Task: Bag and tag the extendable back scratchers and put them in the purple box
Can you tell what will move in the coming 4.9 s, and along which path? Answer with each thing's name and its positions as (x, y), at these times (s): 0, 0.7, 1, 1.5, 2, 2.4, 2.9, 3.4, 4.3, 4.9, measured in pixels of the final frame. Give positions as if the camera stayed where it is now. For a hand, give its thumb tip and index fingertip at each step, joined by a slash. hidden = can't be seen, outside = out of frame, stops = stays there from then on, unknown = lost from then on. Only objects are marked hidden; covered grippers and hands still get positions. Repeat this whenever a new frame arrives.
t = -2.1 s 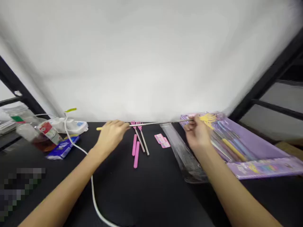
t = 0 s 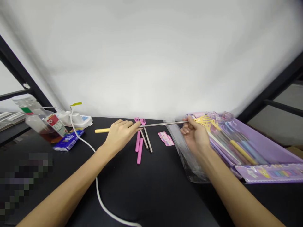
yellow extendable back scratcher: (154, 125) (149, 132) (144, 134) (166, 124) (175, 122) (160, 124) (164, 122) (146, 129) (152, 132) (145, 133)
left hand: (140, 128)/(139, 124) (150, 133)/(145, 135) (155, 134)/(148, 135) (144, 129)/(140, 130) (132, 125)/(132, 126) (139, 127)/(143, 125) (132, 125)/(130, 126) (149, 130)/(149, 128) (154, 134)/(152, 130) (146, 136)/(146, 132)
right hand: (187, 113)/(187, 121) (167, 122)/(167, 132) (155, 133)/(157, 135) (187, 112)/(184, 120) (206, 109)/(204, 118) (219, 112)/(208, 117) (245, 111)/(233, 114) (184, 114)/(180, 121) (168, 122)/(165, 124) (178, 137)/(180, 134)

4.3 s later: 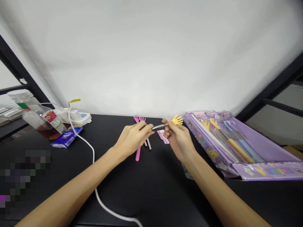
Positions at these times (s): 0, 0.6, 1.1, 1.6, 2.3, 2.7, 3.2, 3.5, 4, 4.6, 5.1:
yellow extendable back scratcher: (151, 129) (144, 131) (148, 129) (149, 131) (165, 135) (173, 137) (174, 130) (170, 128) (144, 130) (135, 126) (135, 127)
clear plastic sleeve bag: (184, 151) (184, 149) (183, 149) (149, 132) (135, 127) (133, 127) (130, 123) (127, 124) (128, 122) (136, 126) (137, 129)
left hand: (153, 131)/(151, 128) (144, 134)/(145, 130) (148, 133)/(149, 132) (152, 129)/(159, 130) (144, 129)/(141, 120) (144, 130)/(137, 120) (143, 128)/(136, 121) (144, 126)/(137, 118) (147, 128)/(142, 120) (152, 133)/(153, 130) (150, 136)/(143, 118)
right hand: (167, 120)/(164, 122) (176, 135)/(179, 132) (179, 134)/(179, 134) (153, 143)/(147, 145) unknown

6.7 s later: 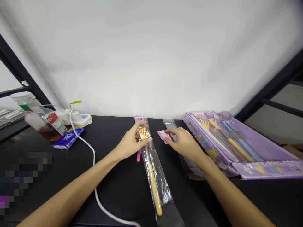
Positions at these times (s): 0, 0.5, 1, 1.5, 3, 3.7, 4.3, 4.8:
yellow extendable back scratcher: (151, 168) (153, 183) (153, 184) (154, 186) stops
clear plastic sleeve bag: (154, 173) (157, 182) (156, 182) (156, 183) stops
pink paper tag: (163, 134) (163, 136) (163, 136) (162, 136) (165, 130) (154, 133) (153, 134) (152, 137)
left hand: (152, 139)/(148, 127) (149, 139)/(151, 136) (147, 136)/(149, 130) (144, 133)/(147, 136) (148, 136)/(151, 131) (149, 143)/(154, 130) stops
right hand: (164, 137)/(164, 134) (163, 139)/(161, 136) (164, 138)/(162, 133) (164, 137)/(162, 134) (166, 129)/(166, 130) (165, 133)/(160, 132) (163, 135)/(156, 135) (160, 139)/(154, 137)

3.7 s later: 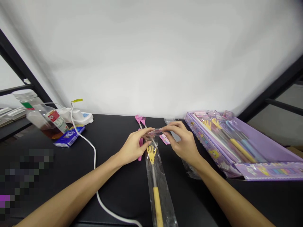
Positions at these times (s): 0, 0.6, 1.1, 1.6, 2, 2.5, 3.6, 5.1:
pink paper tag: (155, 132) (155, 133) (153, 136) (153, 137) (150, 137) (149, 136) (149, 137) (153, 128)
left hand: (150, 142)/(155, 129) (151, 143)/(156, 130) (152, 143)/(155, 131) (151, 137)/(152, 130) (152, 131)/(150, 125) (149, 129)/(148, 126) (149, 128)/(148, 128) (157, 140)/(153, 124)
right hand: (166, 132)/(161, 131) (165, 134)/(158, 134) (161, 138)/(155, 136) (160, 139)/(154, 136) (160, 140)/(153, 136) (159, 140)/(151, 135) (159, 141)/(152, 136) (160, 133)/(166, 124)

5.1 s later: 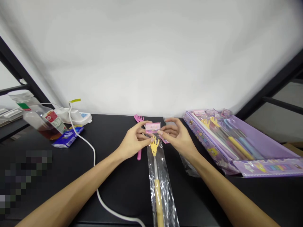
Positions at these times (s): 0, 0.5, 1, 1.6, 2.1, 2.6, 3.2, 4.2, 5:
yellow extendable back scratcher: (157, 180) (171, 155) (233, 117) (233, 134) (226, 134) stops
clear plastic sleeve bag: (160, 178) (174, 157) (233, 117) (233, 134) (226, 134) stops
pink paper tag: (152, 127) (153, 109) (225, 77) (211, 108) (207, 109) stops
pink scratcher claw on metal rod: (141, 121) (141, 121) (141, 121) (141, 121) (141, 121) (151, 130) (158, 125) (186, 122) (178, 128)
pink scratcher handle: (139, 153) (139, 153) (139, 153) (139, 153) (139, 153) (134, 144) (138, 136) (144, 128) (147, 133)
left hand: (156, 139)/(152, 123) (156, 116)/(146, 106) (195, 136)/(199, 134) (193, 130)/(197, 130) (147, 127)/(147, 124) (139, 138)/(140, 131) (143, 135)/(147, 134) (146, 129)/(152, 126) (153, 136)/(157, 134)
right hand: (159, 132)/(165, 123) (162, 134)/(166, 126) (223, 103)/(224, 98) (213, 110)/(214, 107) (167, 125)/(163, 124) (160, 145)/(153, 133) (163, 138)/(162, 133) (188, 106)/(169, 122) (164, 121)/(165, 136)

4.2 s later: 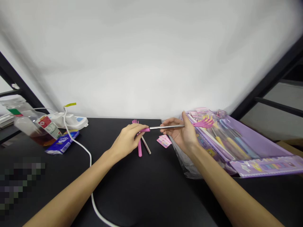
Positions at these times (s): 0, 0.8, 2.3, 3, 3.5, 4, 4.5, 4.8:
pink scratcher claw on metal rod: (181, 125) (175, 132) (163, 127) (191, 114) (191, 117) (189, 123) (189, 125) (194, 124)
pink scratcher handle: (141, 131) (143, 137) (137, 134) (164, 127) (158, 129) (159, 133) (167, 139) (171, 129)
left hand: (143, 132)/(149, 129) (151, 139)/(154, 137) (147, 134)/(148, 131) (155, 140)/(154, 130) (153, 134)/(154, 129) (156, 135)/(157, 131) (147, 125)/(155, 136) (154, 131)/(156, 144)
right hand: (184, 108)/(166, 124) (160, 124)/(162, 139) (166, 123)/(165, 131) (193, 105)/(194, 113) (174, 117)/(172, 122) (169, 122)/(169, 127) (179, 127)/(175, 130) (184, 124)/(178, 124)

